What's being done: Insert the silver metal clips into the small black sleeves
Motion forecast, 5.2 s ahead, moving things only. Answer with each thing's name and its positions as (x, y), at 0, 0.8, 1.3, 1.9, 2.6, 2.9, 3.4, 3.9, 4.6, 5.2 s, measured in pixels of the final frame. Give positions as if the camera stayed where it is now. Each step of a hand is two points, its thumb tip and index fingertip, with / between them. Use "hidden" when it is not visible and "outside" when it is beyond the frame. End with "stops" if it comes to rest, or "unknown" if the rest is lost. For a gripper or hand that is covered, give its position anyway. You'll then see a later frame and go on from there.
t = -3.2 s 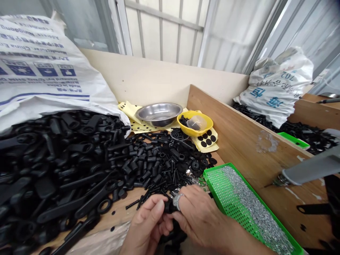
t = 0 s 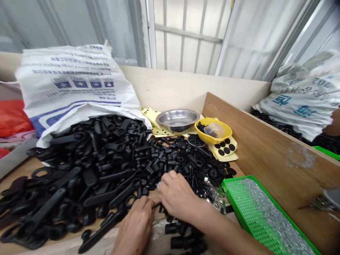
small black sleeve: hidden hidden hidden (159, 202) (169, 225) (175, 232) (179, 239) (181, 242) hidden hidden
black threaded screw: hidden hidden hidden (173, 202) (179, 221) hidden hidden hidden hidden hidden
left hand: (150, 207)/(155, 212) (152, 215)/(156, 221) (155, 210)/(157, 209) (158, 203)/(162, 196) (172, 233)/(174, 213) (175, 239)/(182, 228) (179, 246)/(186, 236) (183, 248)/(187, 235) (190, 254)/(194, 242) (178, 232)/(182, 222)
right hand: (161, 191)/(162, 190) (150, 186)/(151, 185) (165, 205)/(172, 208) (181, 201)/(188, 211) (190, 223)/(191, 229) (188, 234)/(188, 243) (190, 238)/(192, 253) (193, 247)/(192, 254) (202, 231)/(205, 237) (197, 208)/(193, 209)

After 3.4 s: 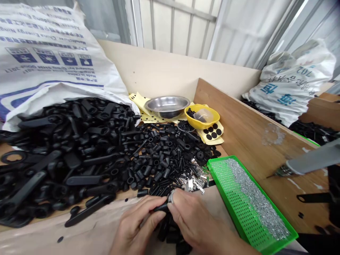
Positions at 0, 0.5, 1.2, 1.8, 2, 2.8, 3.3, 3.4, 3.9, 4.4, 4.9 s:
left hand: (163, 211)/(169, 204) (166, 213)/(170, 204) (173, 218)/(177, 210) (163, 202)/(167, 195) (163, 191)/(167, 185) (176, 183)/(175, 187) (177, 182)/(175, 186) (178, 181)/(176, 186) (177, 176)/(179, 185) (174, 158)/(172, 160) (174, 163)/(172, 165)
right hand: (173, 205)/(174, 216) (176, 212)/(175, 219) (185, 201)/(187, 206) (183, 184)/(180, 185) (182, 183)/(179, 185) (186, 184)/(187, 184) (184, 184)/(186, 184) (184, 183)/(186, 184) (186, 175)/(189, 180) (172, 168)/(176, 167) (178, 160)/(181, 166)

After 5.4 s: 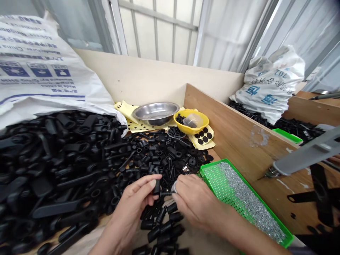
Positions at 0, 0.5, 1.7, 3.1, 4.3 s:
small black sleeve: (157, 187) (163, 209) hidden hidden hidden
left hand: (157, 180)/(160, 175) (164, 206)/(166, 204) (137, 248)/(140, 242) (144, 198)/(148, 190) (157, 214)/(159, 211)
right hand: (175, 194)/(179, 200) (175, 208)/(177, 213) (167, 230)/(172, 235) (168, 195)/(173, 200) (171, 215)/(172, 223)

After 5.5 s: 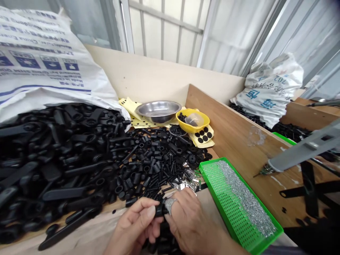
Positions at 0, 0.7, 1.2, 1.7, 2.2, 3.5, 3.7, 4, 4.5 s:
small black sleeve: (160, 210) (162, 217) (162, 221) (164, 222) (163, 221) (161, 224) (157, 227) hidden hidden
left hand: (159, 208)/(159, 209) (160, 220)/(162, 217) (162, 213)/(161, 220) (162, 220)/(161, 220) (160, 225)/(163, 223) unknown
right hand: (171, 214)/(171, 219) (171, 213)/(175, 229) (174, 224)/(175, 232) (174, 223)/(175, 237) (171, 223)/(172, 237) (168, 229)/(169, 236) (164, 233)/(166, 240) (163, 201)/(164, 204) (145, 191)/(146, 193)

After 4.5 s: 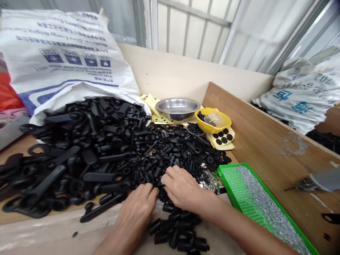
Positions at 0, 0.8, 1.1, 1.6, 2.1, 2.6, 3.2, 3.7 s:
small black sleeve: hidden (152, 187) (166, 188) (177, 202) (179, 209) (178, 211) (181, 212) (182, 214)
left hand: (153, 196)/(157, 197) (150, 186)/(151, 182) (164, 188)/(163, 183) (176, 201)/(177, 198) (179, 212)/(181, 206) (178, 208)/(179, 207) (179, 212)/(180, 209) (176, 221)/(180, 214)
right hand: (167, 186)/(168, 187) (164, 180)/(166, 183) (174, 176)/(174, 185) (186, 200)/(188, 205) (189, 204)/(196, 220) (188, 213)/(187, 219) (190, 214)/(191, 225) (191, 207)/(195, 225)

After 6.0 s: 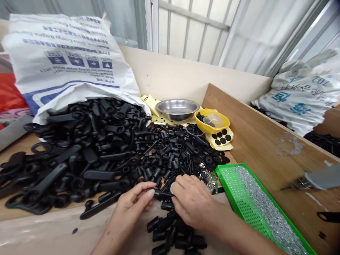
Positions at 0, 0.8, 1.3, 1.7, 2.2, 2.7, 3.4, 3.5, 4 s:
small black sleeve: (157, 193) (173, 206) (173, 209) (174, 211) (175, 212) stops
left hand: (153, 190)/(156, 187) (171, 200)/(174, 202) (171, 213)/(174, 208) (172, 210)/(173, 209) (173, 210)/(173, 210) (174, 211)/(174, 208) (177, 215)/(175, 211) (175, 216)/(174, 212) (171, 219)/(173, 216)
right hand: (177, 197)/(176, 199) (183, 208)/(182, 210) (183, 211)/(185, 223) (184, 213)/(182, 220) (183, 217)/(183, 224) (183, 205)/(187, 222) (185, 209)/(186, 224) (187, 206)/(187, 223) (187, 209)/(184, 225)

